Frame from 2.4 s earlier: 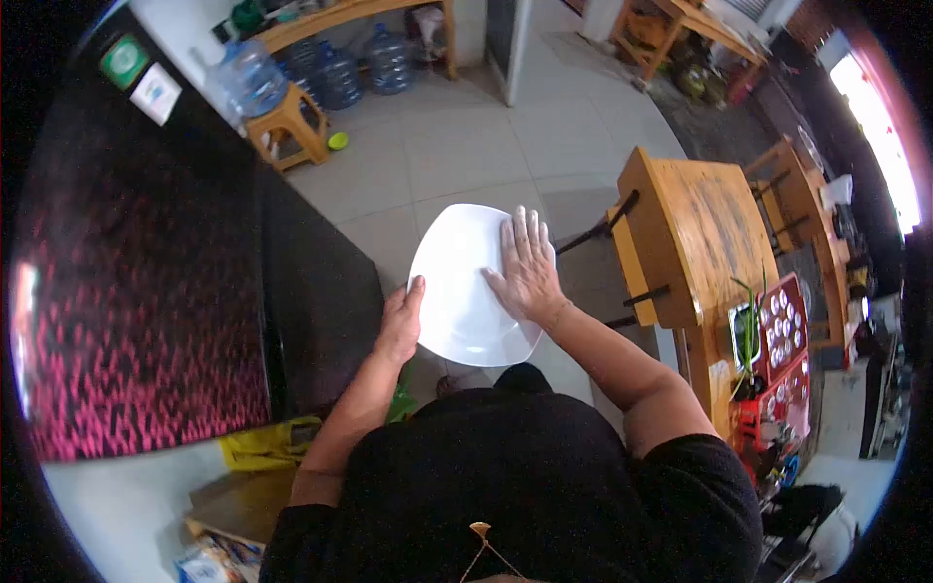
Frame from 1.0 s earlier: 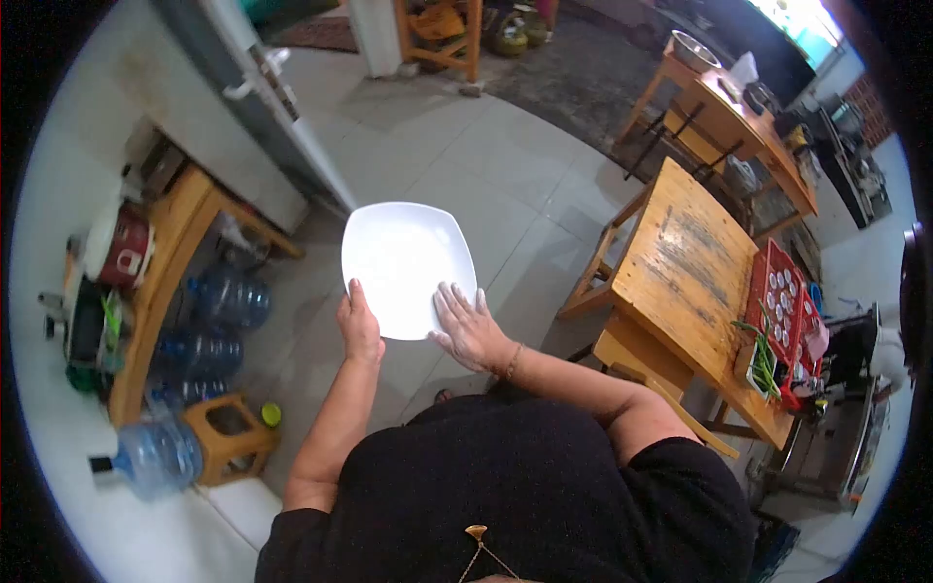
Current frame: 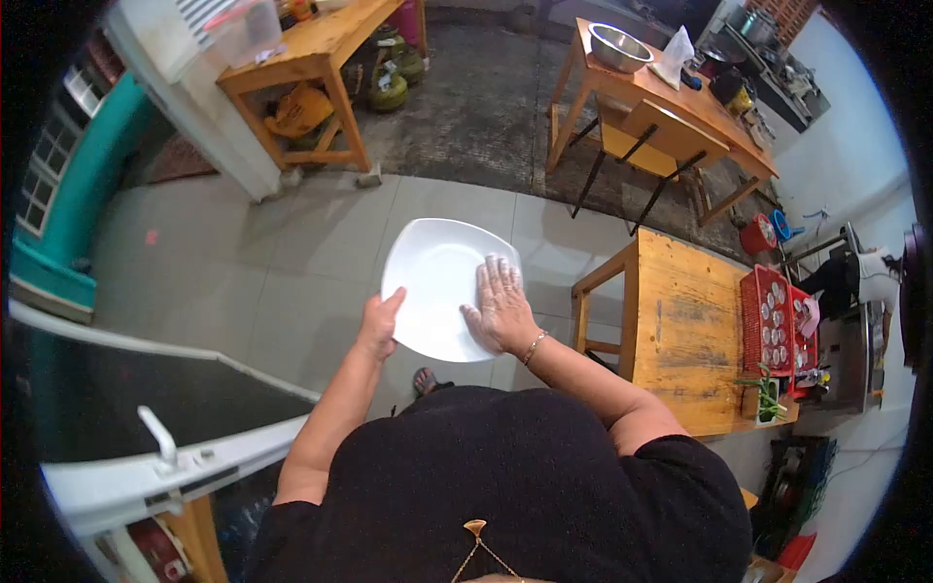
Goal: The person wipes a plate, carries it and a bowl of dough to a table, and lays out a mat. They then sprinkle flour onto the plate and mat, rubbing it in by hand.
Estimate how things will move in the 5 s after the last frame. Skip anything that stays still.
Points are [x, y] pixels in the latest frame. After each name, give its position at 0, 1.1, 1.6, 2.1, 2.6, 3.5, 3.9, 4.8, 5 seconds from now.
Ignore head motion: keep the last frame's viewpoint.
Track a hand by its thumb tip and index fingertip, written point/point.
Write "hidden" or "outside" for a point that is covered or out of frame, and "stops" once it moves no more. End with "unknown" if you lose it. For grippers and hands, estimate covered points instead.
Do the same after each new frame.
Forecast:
white square plate: [448, 289] [429, 151] [456, 61] [470, 45] [476, 46] [501, 3] [510, 27] [503, 42] [487, 45]
clear plastic bag of flour: [672, 60] [672, 60] [672, 60] [672, 60] [674, 54] [581, 19] hidden hidden hidden
left hand: [401, 283]/[410, 282] [407, 147]/[409, 152] [438, 56]/[439, 62] [458, 39]/[455, 47] [465, 39]/[459, 46] outside/[479, 2] [478, 15]/[489, 22] [484, 34]/[487, 40] [470, 39]/[473, 45]
right hand: [468, 302]/[487, 260] [577, 120]/[578, 126] [644, 50]/[642, 55] [680, 43]/[694, 59] [685, 41]/[687, 44] outside [501, 15]/[499, 19] [633, 55]/[625, 73] [627, 58]/[622, 65]

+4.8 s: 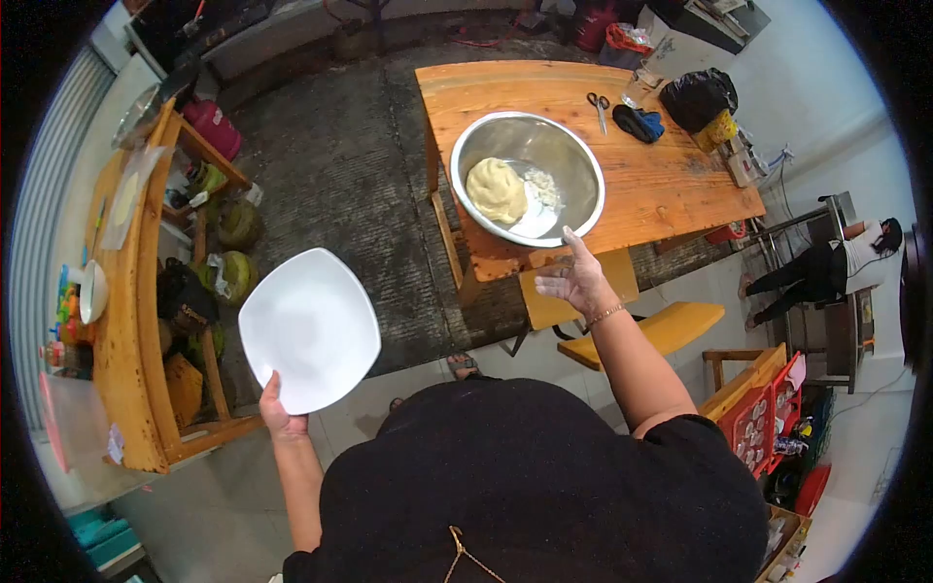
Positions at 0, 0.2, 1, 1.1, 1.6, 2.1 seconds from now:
white square plate: [309, 329] [291, 348] [281, 446] [288, 451] [311, 480] [358, 534]
steel bowl with dough: [526, 179] [527, 177] [375, 273] [352, 300] [258, 371] [206, 437]
left hand: [274, 367]/[286, 351] [267, 391]/[275, 375] [283, 486]/[286, 475] [291, 487]/[293, 477] [318, 501]/[320, 500] [374, 541]/[376, 543]
right hand: [568, 226]/[552, 251] [551, 219]/[540, 224] [427, 281]/[421, 279] [393, 297]/[390, 297] [274, 344]/[275, 347] [212, 409]/[215, 410]

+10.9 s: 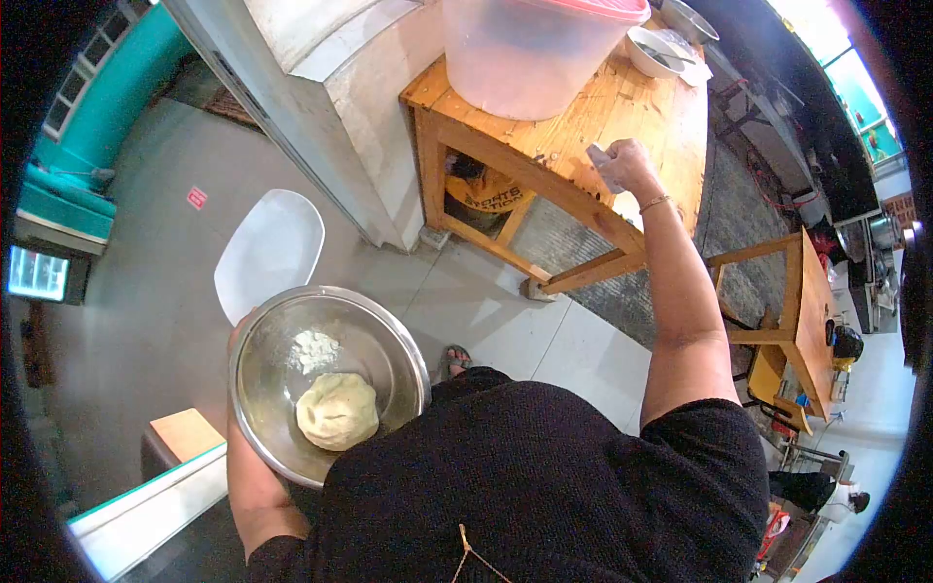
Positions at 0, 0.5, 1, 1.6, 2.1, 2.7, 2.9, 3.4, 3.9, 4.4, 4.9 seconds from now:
white square plate: hidden hidden [271, 273] [275, 270] [256, 259] [265, 259] [257, 259] [258, 240] [299, 162] [330, 95] [343, 30]
steel bowl with dough: hidden hidden [287, 405] [296, 405] [293, 382] [298, 363] [295, 355] [288, 337] [303, 259] [332, 171] [327, 79]
purple banknote: [604, 166] [597, 246] [529, 353] [513, 395] [405, 370] hidden hidden hidden hidden [397, 130] hidden
right hand: [591, 146]/[611, 168] [592, 239]/[602, 247] [528, 354]/[533, 348] [512, 395]/[519, 392] [396, 369]/[410, 364] [356, 338]/[364, 334] [346, 329]/[353, 324] [341, 305]/[347, 303] [348, 238]/[350, 235] [394, 129]/[399, 129] [369, 55]/[372, 55]

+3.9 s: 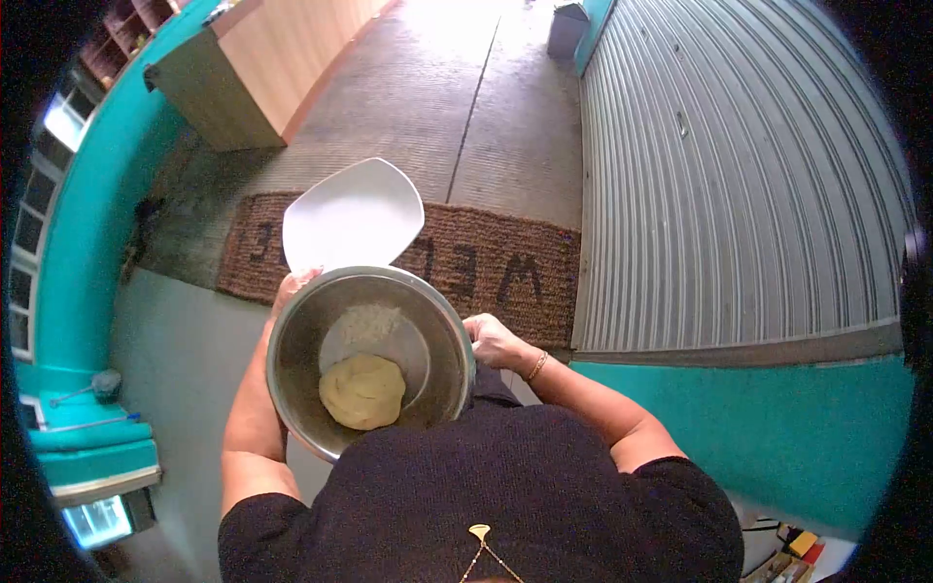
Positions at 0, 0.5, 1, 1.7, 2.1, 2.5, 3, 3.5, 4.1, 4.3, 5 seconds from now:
white square plate: [353, 220] [381, 115] [393, 28] outside outside outside outside outside outside outside outside
steel bowl with dough: [370, 364] [391, 227] [375, 91] [430, 9] outside outside outside outside outside outside outside
left hand: [315, 262]/[325, 270] [351, 151]/[356, 154] [364, 41]/[369, 45] outside outside outside outside outside outside outside outside
right hand: [446, 351]/[445, 343] [485, 181]/[491, 180] [439, 66]/[443, 66] [468, 4]/[472, 6] outside outside outside outside outside outside outside

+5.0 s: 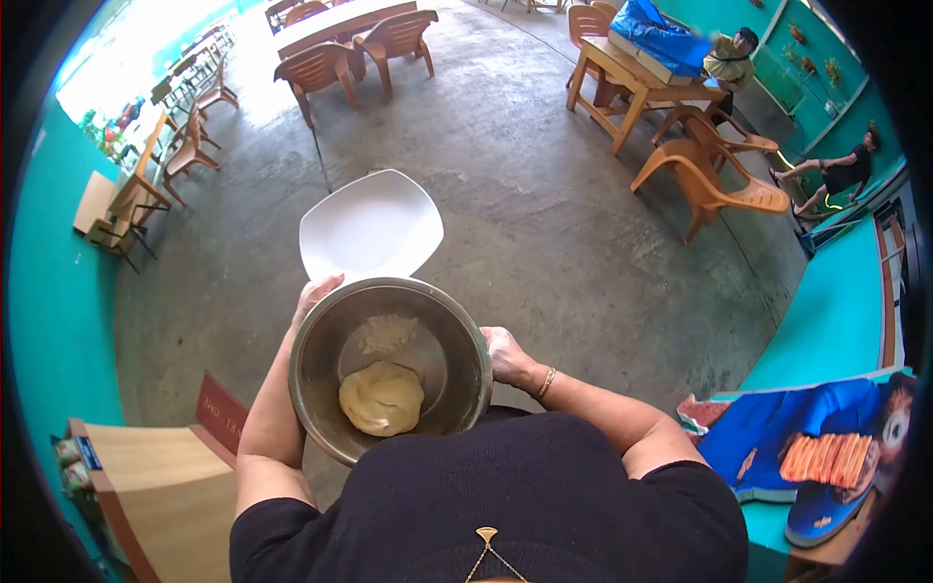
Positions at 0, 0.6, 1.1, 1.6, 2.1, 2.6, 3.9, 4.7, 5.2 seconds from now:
white square plate: [370, 229] [407, 74] [434, 26] outside outside outside outside outside outside
steel bowl with dough: [389, 372] [389, 147] [427, 67] [445, 26] [474, 0] outside outside outside outside
left hand: [340, 269]/[349, 272] [381, 86]/[385, 94] [416, 33]/[420, 38] [448, 2]/[448, 6] outside outside outside outside outside
right hand: [459, 349]/[457, 344] [442, 141]/[440, 142] [465, 70]/[465, 72] [481, 27]/[476, 29] [500, 4]/[497, 4] outside outside outside outside

